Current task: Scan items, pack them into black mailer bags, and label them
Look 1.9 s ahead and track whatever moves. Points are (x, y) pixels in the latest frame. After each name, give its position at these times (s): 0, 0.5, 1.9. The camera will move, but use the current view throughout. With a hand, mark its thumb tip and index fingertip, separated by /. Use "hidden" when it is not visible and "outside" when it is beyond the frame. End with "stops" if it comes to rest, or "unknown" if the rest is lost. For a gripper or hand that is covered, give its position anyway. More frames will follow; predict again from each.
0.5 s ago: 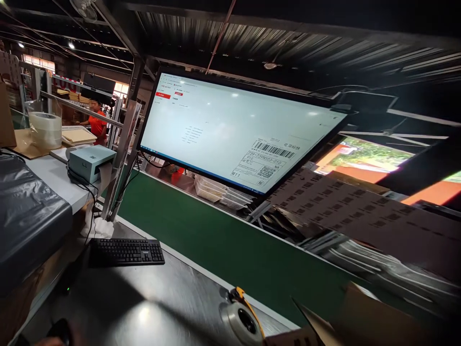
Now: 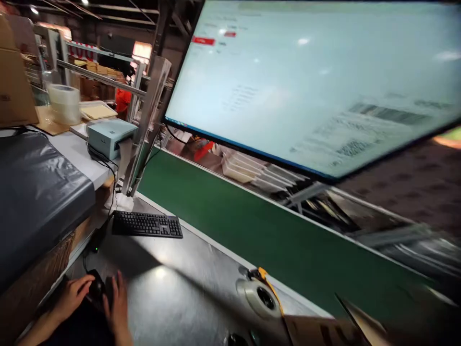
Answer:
left hand: (92, 280)/(97, 280) outside/(210, 336) outside
right hand: (106, 297)/(111, 276) outside/(205, 313) outside

